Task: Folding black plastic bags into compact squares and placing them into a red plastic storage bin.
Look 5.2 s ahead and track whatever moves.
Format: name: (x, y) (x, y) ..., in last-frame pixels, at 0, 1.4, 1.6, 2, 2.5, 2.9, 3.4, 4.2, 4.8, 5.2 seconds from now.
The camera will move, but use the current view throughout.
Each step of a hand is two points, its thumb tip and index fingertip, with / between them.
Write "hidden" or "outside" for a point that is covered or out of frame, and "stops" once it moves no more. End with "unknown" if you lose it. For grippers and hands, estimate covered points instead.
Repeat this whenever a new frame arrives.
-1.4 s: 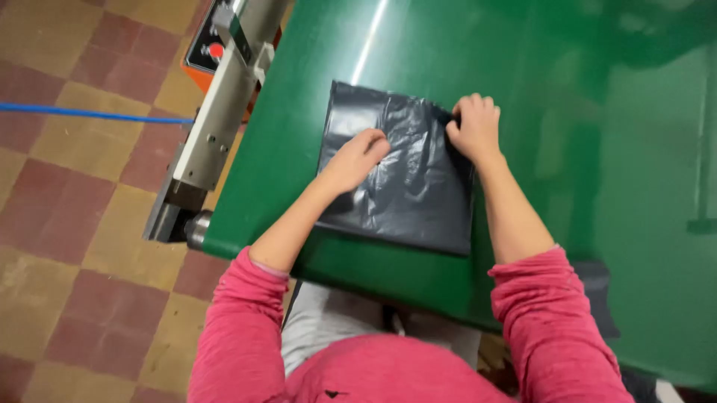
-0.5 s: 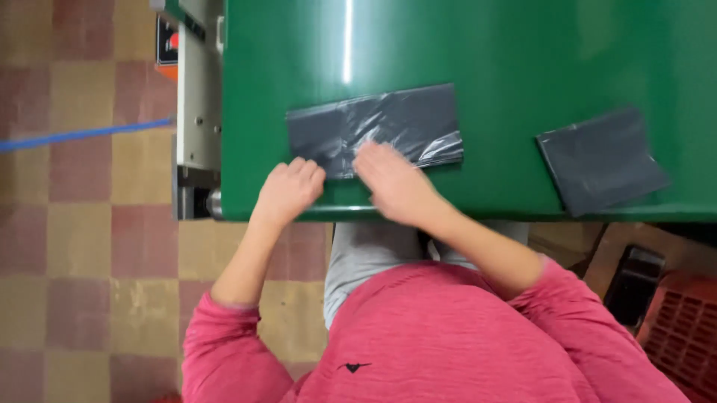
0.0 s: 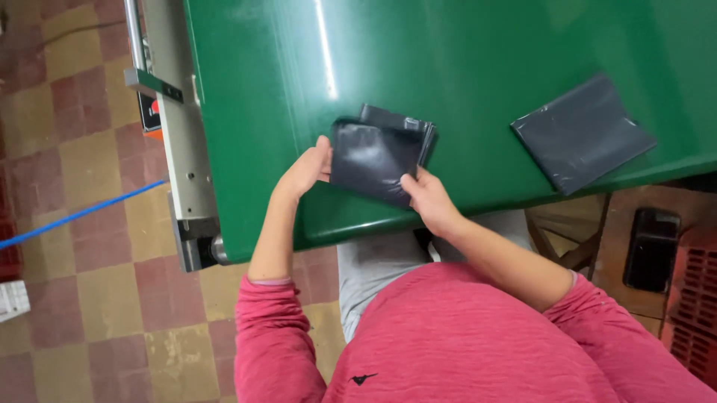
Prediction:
black plastic bag: (381, 157) (621, 141) (631, 157) outside outside outside stops
black plastic bag: hidden hidden hidden hidden hidden hidden outside (635, 99) (594, 101) (582, 115)
left hand: (328, 138)/(346, 164) (601, 114)/(585, 91) (606, 132)/(602, 116) outside (651, 249)/(686, 228) (572, 246)/(582, 222) (509, 233)/(519, 205) (583, 232)/(597, 223) (544, 35)/(535, 28) (529, 43)/(515, 33)
right hand: (403, 178)/(394, 169) (638, 155)/(686, 140) (659, 169)/outside outside outside outside (592, 215)/(588, 201) (643, 237)/(682, 216) (699, 55)/(713, 43) (637, 56)/(652, 26)

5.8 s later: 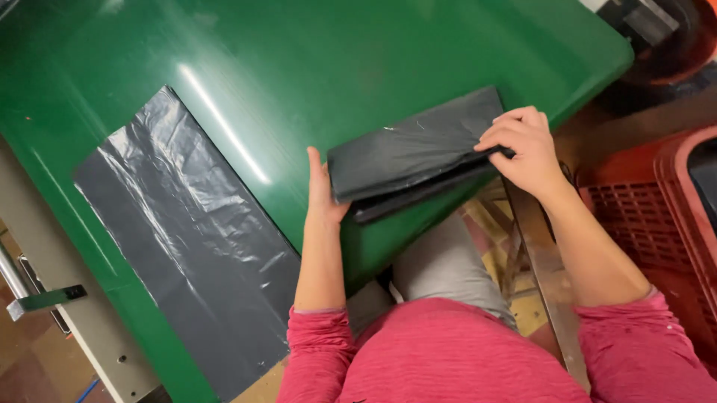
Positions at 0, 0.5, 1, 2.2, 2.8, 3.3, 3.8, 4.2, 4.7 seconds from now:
black plastic bag: (414, 154) (455, 147) (446, 202) (406, 193) stops
black plastic bag: (188, 241) (188, 241) (188, 241) (213, 272) (232, 264) (241, 229) (233, 265) (230, 293) (252, 286)
left hand: (309, 149)/(354, 147) (440, 176)/(421, 132) (438, 251)/(424, 241) (216, 402)/(179, 393) (107, 318)/(104, 310) (142, 242)/(115, 239) (117, 311)/(167, 278) (188, 373)/(168, 363) (204, 302)/(228, 311)
right hand: (493, 153)/(483, 147) (419, 154)/(424, 112) (429, 263)/(417, 238) (296, 348)/(262, 348) (234, 217)/(228, 210) (225, 175)/(216, 162) (261, 275)/(243, 279) (273, 309)/(259, 313) (271, 339)/(252, 338)

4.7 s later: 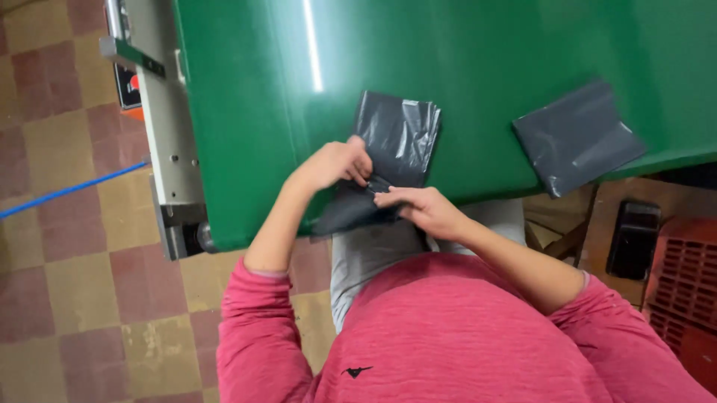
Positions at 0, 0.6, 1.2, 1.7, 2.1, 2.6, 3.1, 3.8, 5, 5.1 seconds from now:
black plastic bag: (387, 162) (410, 140) (661, 150) (624, 181) outside outside stops
black plastic bag: hidden hidden hidden hidden hidden hidden outside outside (656, 75) (656, 75)
left hand: (360, 144)/(365, 170) (386, 136)/(372, 131) (637, 124)/(616, 109) (623, 159)/(635, 141) (672, 218)/(715, 193) (606, 213)/(633, 201) (572, 222)/(581, 210) (536, 239)/(554, 203) (541, 41)/(528, 32) (537, 44)/(523, 36)
right hand: (400, 212)/(382, 203) (426, 161)/(418, 159) (666, 171)/outside (654, 182)/outside outside outside outside (625, 225)/(626, 217) (689, 36)/outside (672, 28)/outside

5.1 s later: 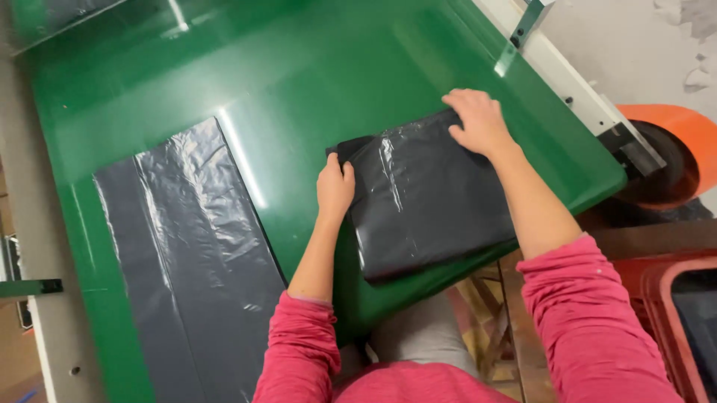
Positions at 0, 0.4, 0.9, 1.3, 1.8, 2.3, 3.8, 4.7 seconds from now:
black plastic bag: (428, 196) (414, 196) (429, 226) (433, 237) (429, 268) (428, 261) (459, 209) (459, 209)
black plastic bag: (190, 269) (190, 269) (190, 269) (190, 269) (190, 269) (190, 269) outside (182, 258)
left hand: (347, 163)/(337, 155) (378, 184)/(371, 175) (362, 233)/(348, 219) (425, 279)/(398, 234) (421, 346)/(404, 320) (383, 352)/(371, 339) outside (163, 240)/(151, 230)
right hand: (452, 129)/(446, 99) (431, 133)/(429, 121) (493, 245)/(489, 238) (419, 246)/(422, 212) (398, 335)/(394, 321) (398, 350)/(386, 325) outside (232, 186)/(226, 172)

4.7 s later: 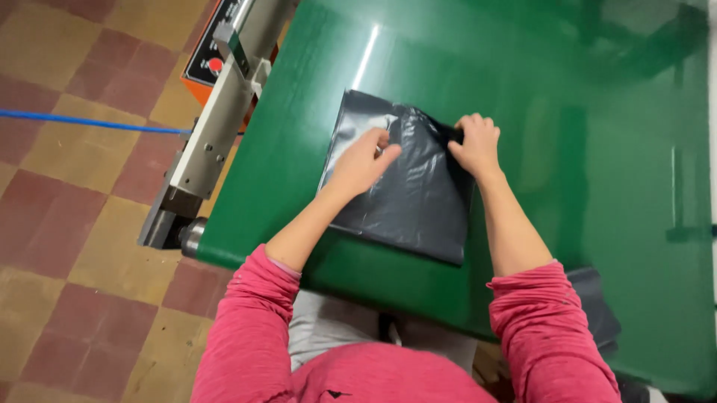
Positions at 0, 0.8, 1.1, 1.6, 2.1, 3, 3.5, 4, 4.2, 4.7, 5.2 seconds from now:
black plastic bag: (401, 177) (393, 222) (394, 254) (415, 240) (606, 363) (583, 360) outside outside stops
left hand: (393, 148)/(382, 131) (334, 255)/(334, 244) (386, 240)/(380, 260) (409, 233)/(386, 220) (588, 342)/(572, 315) (586, 335)/(587, 302) outside outside outside outside outside
right hand: (450, 147)/(458, 132) (394, 282)/(392, 250) (387, 310)/(383, 292) (438, 265)/(428, 253) outside (615, 380)/(677, 382) outside outside outside outside outside

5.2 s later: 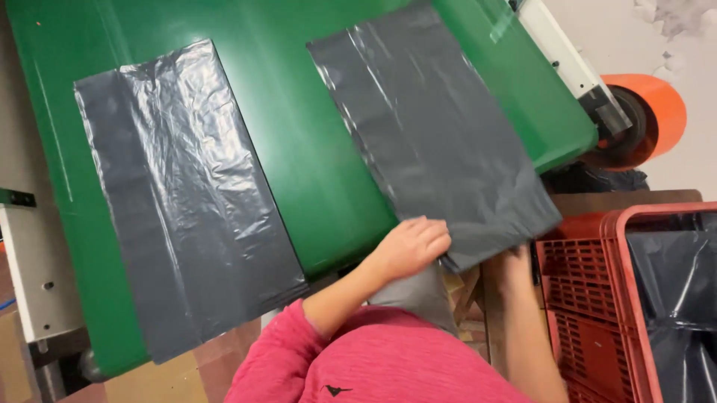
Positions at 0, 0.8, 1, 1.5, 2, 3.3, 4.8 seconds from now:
black plastic bag: (435, 137) (404, 136) (405, 139) (402, 147) (413, 151) (451, 158) (451, 158)
black plastic bag: (188, 201) (188, 201) (188, 201) (188, 201) (188, 201) (188, 201) (204, 178)
left hand: (434, 248)/(441, 241) (337, 102)/(330, 99) (347, 99)/(324, 77) (305, 133)/(338, 131) (368, 205)/(364, 176) (292, 288)/(261, 251) (137, 171)/(177, 171)
right hand: (512, 233)/(500, 219) (439, 76)/(451, 44) (426, 83)/(421, 59) (462, 153)/(458, 145) (449, 186)/(444, 164) (302, 280)/(290, 252) (200, 120)/(195, 111)

